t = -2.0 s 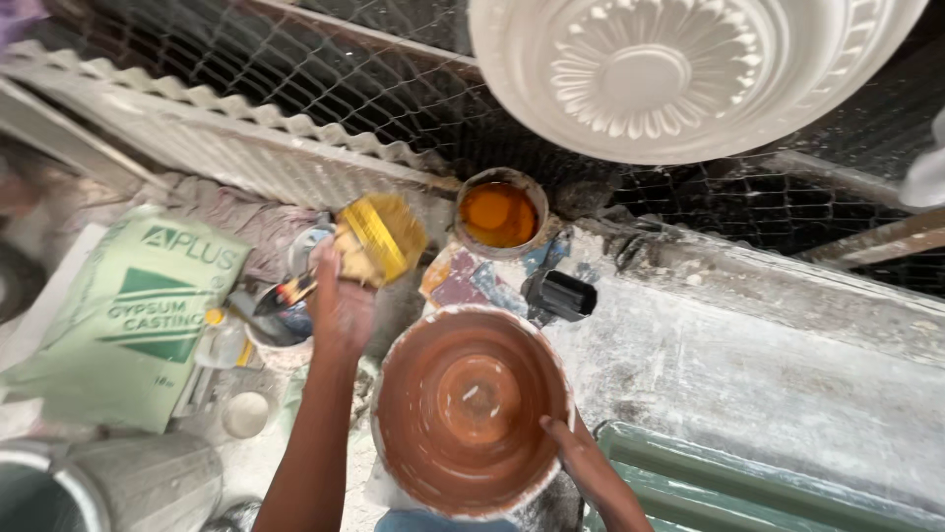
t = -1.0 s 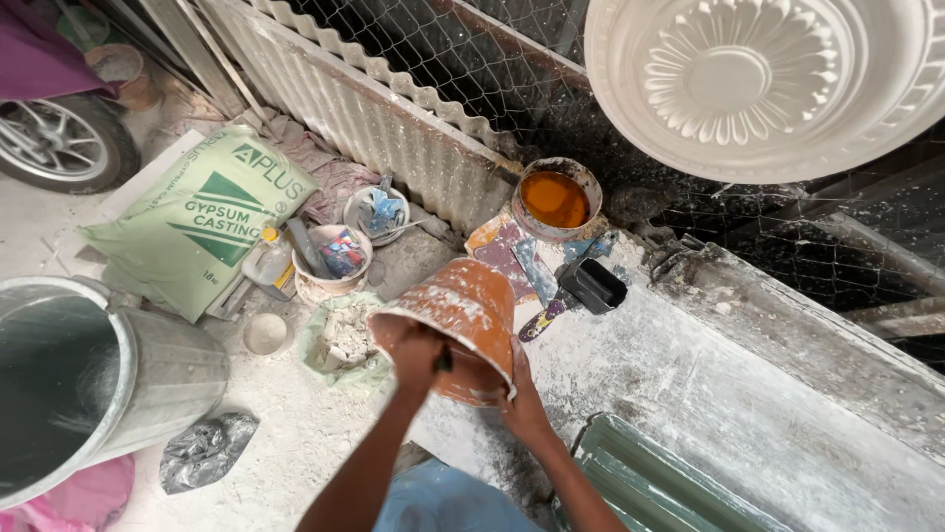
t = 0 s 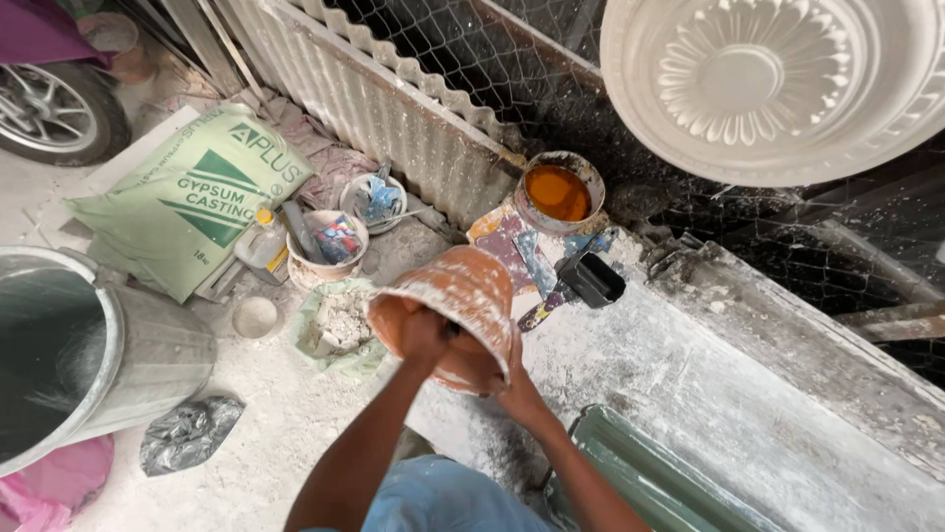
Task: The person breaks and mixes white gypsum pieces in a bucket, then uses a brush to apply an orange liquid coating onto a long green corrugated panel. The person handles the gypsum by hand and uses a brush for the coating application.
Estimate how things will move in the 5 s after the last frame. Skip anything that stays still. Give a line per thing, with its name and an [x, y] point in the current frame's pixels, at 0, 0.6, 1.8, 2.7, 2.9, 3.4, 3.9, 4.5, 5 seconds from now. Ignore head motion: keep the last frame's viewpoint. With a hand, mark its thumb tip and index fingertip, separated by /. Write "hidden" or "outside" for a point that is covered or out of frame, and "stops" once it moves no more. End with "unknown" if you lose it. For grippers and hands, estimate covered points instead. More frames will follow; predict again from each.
orange plastic bucket: [450, 316] [459, 322] [457, 325] [449, 323] [454, 325] [453, 320] [452, 321] [461, 329] [469, 333]
wide yellow paintbrush: [449, 328] [436, 347] [450, 390] [440, 351] [422, 358] [454, 387] [440, 324] [414, 345] [456, 347]
left hand: [472, 325]/[469, 321] [460, 347]/[458, 338] [466, 370]/[464, 353] [474, 335]/[477, 323] [443, 336]/[444, 324] [465, 376]/[462, 354] [478, 320]/[474, 302] [441, 354]/[438, 343] [449, 348]/[449, 339]
right hand: [492, 380]/[517, 312] [487, 383]/[520, 338] [491, 391]/[526, 342] [497, 391]/[523, 336] [494, 393]/[523, 339] [491, 391]/[521, 334] [505, 376]/[523, 319] [492, 394]/[527, 349] [514, 395]/[546, 339]

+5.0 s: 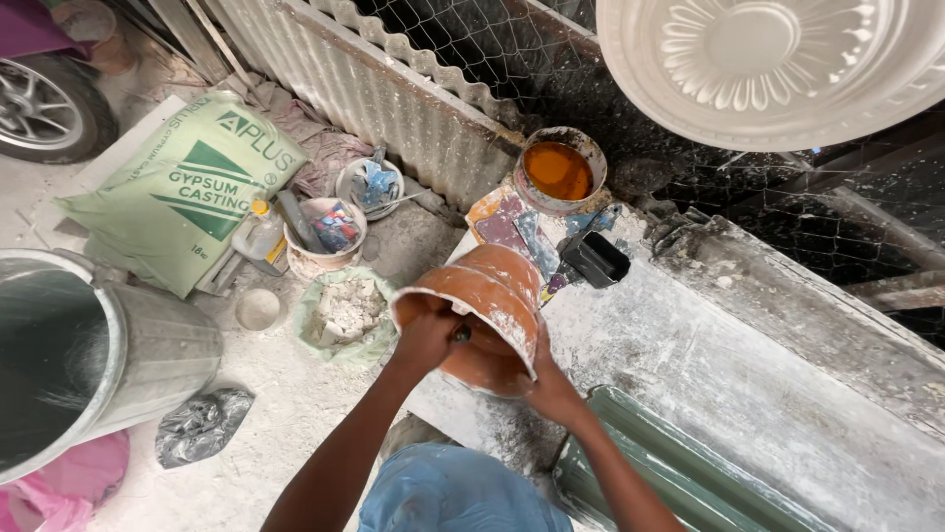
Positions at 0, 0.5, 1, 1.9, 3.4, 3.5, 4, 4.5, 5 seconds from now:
orange plastic bucket: [472, 318] [468, 320] [470, 320] [458, 332] [487, 293] [484, 306] [500, 292] stops
wide yellow paintbrush: [459, 332] [430, 349] [408, 347] [459, 342] [443, 187] [482, 169] [561, 182] [551, 188] [541, 160]
left hand: [453, 333]/[452, 324] [440, 331]/[438, 327] [420, 336]/[418, 314] [462, 334]/[470, 337] [444, 184]/[453, 181] [480, 162]/[489, 165] [560, 189]/[558, 180] [551, 202]/[566, 186] [545, 154]/[548, 143]
right hand: [519, 378]/[550, 320] [506, 389]/[539, 343] [504, 387]/[537, 338] [494, 280]/[487, 264] [538, 348]/[553, 338] [537, 356]/[551, 349] [576, 392]/[551, 374] [558, 384]/[546, 375] [564, 394]/[557, 382]

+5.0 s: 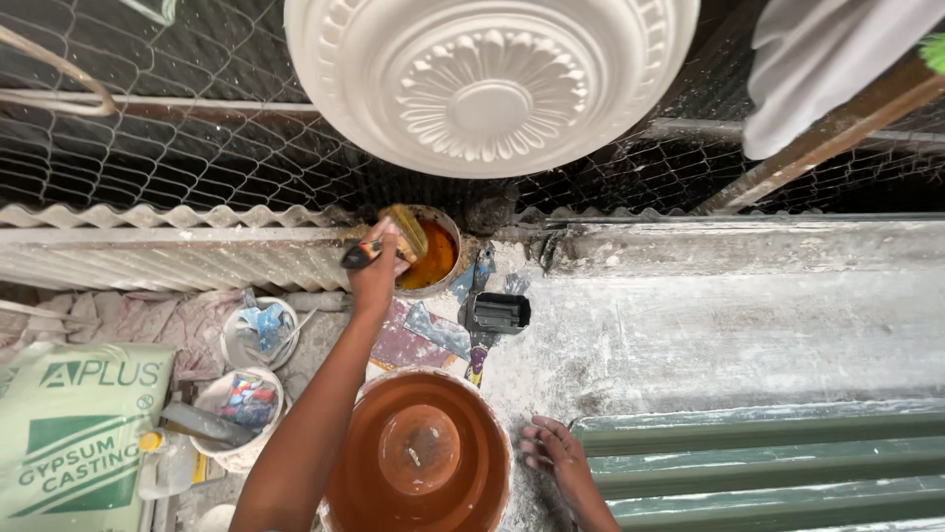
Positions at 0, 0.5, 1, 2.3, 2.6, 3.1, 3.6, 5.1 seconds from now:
wide yellow paintbrush: [390, 242] [378, 240] [575, 375] outside outside outside outside outside
left hand: [389, 237]/[387, 222] [386, 230]/[390, 229] [575, 402]/[571, 373] outside outside outside outside outside
right hand: [543, 428]/[532, 417] [579, 438]/[568, 423] outside outside outside outside outside outside

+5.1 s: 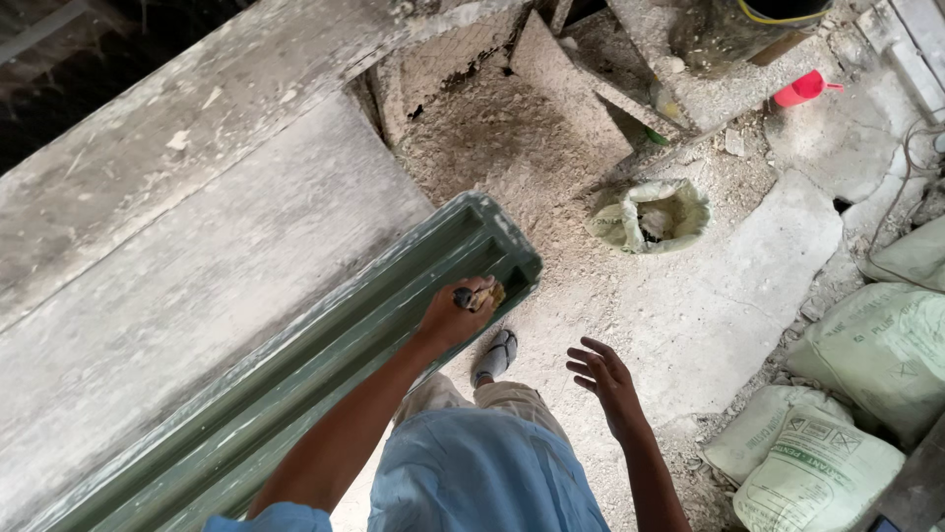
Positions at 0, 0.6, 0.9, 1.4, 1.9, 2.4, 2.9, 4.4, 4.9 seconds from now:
wide yellow paintbrush: [480, 296] [377, 391] [310, 432] [163, 522] outside outside outside outside outside
left hand: [492, 304]/[492, 283] [381, 402]/[387, 381] [316, 445]/[319, 419] outside/[178, 500] outside outside outside outside outside
right hand: [592, 355]/[582, 341] [504, 435]/[501, 413] [426, 481]/[429, 461] outside outside outside outside outside outside

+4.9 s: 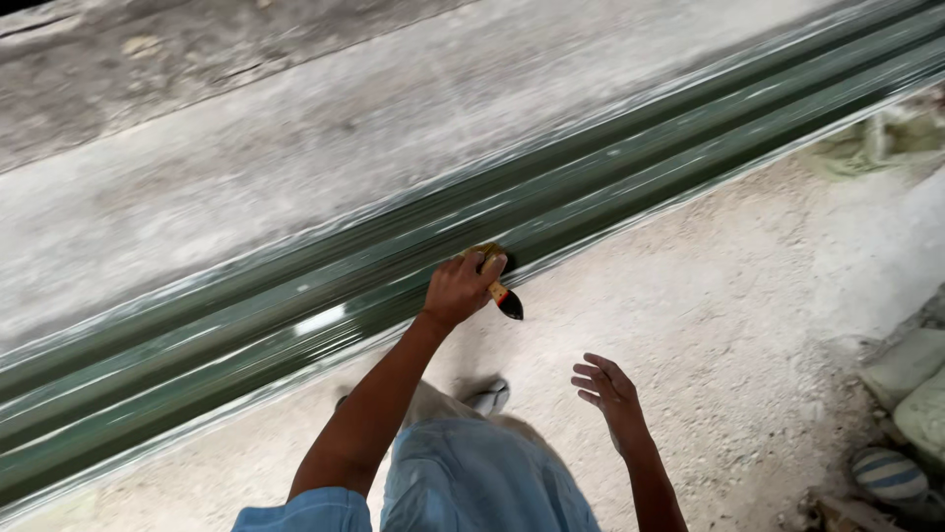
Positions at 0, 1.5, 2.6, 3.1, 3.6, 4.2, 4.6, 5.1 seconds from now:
wide yellow paintbrush: [495, 281] [869, 125] [925, 58] [791, 96] [690, 149] [548, 179] [441, 218] [248, 311]
left hand: [494, 284]/[505, 258] [866, 122]/[883, 102] [933, 67]/[940, 50] [803, 101]/[793, 91] [697, 156]/[690, 144] [563, 184]/[555, 165] [460, 225]/[456, 204] [255, 329]/[256, 300]
right hand: [598, 370]/[589, 359] [850, 227]/[826, 227] [871, 226]/[847, 225] [846, 216]/[821, 216] [747, 254]/[726, 251] [655, 318]/[642, 307] [579, 370]/[567, 357] [403, 346]/[400, 339]

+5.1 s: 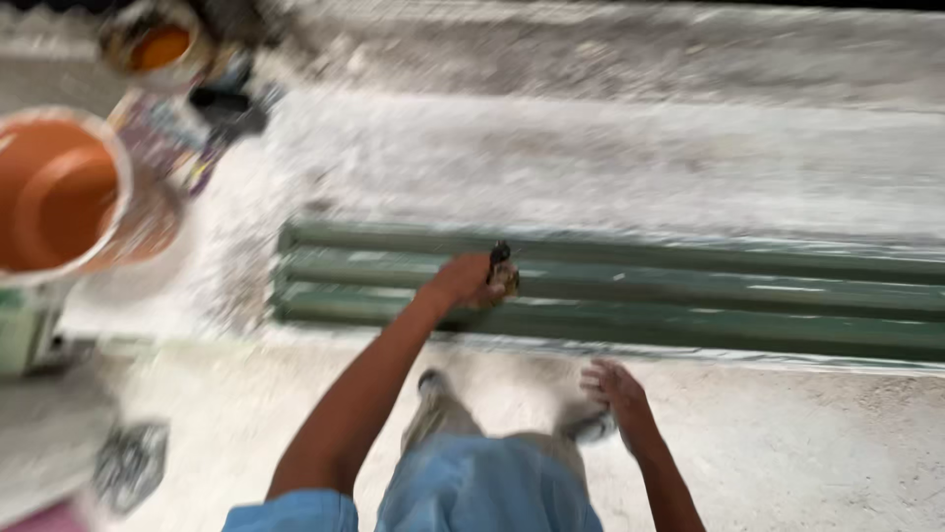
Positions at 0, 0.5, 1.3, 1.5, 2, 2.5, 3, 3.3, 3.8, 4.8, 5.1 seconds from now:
wide yellow paintbrush: [502, 273] [331, 282] [359, 311] [414, 321] [578, 328] [763, 321] [926, 337] outside outside outside outside
left hand: [502, 291]/[510, 268] [328, 296]/[341, 272] [359, 303]/[375, 292] [411, 310]/[426, 301] [574, 326]/[595, 308] [748, 321]/[784, 304] [902, 337]/outside outside outside outside outside
right hand: [607, 368]/[595, 360] [525, 360]/[517, 353] [535, 358]/[529, 351] [553, 372]/[547, 365] [632, 414]/[623, 405] [816, 481]/[799, 465] outside/[944, 493] outside outside outside outside

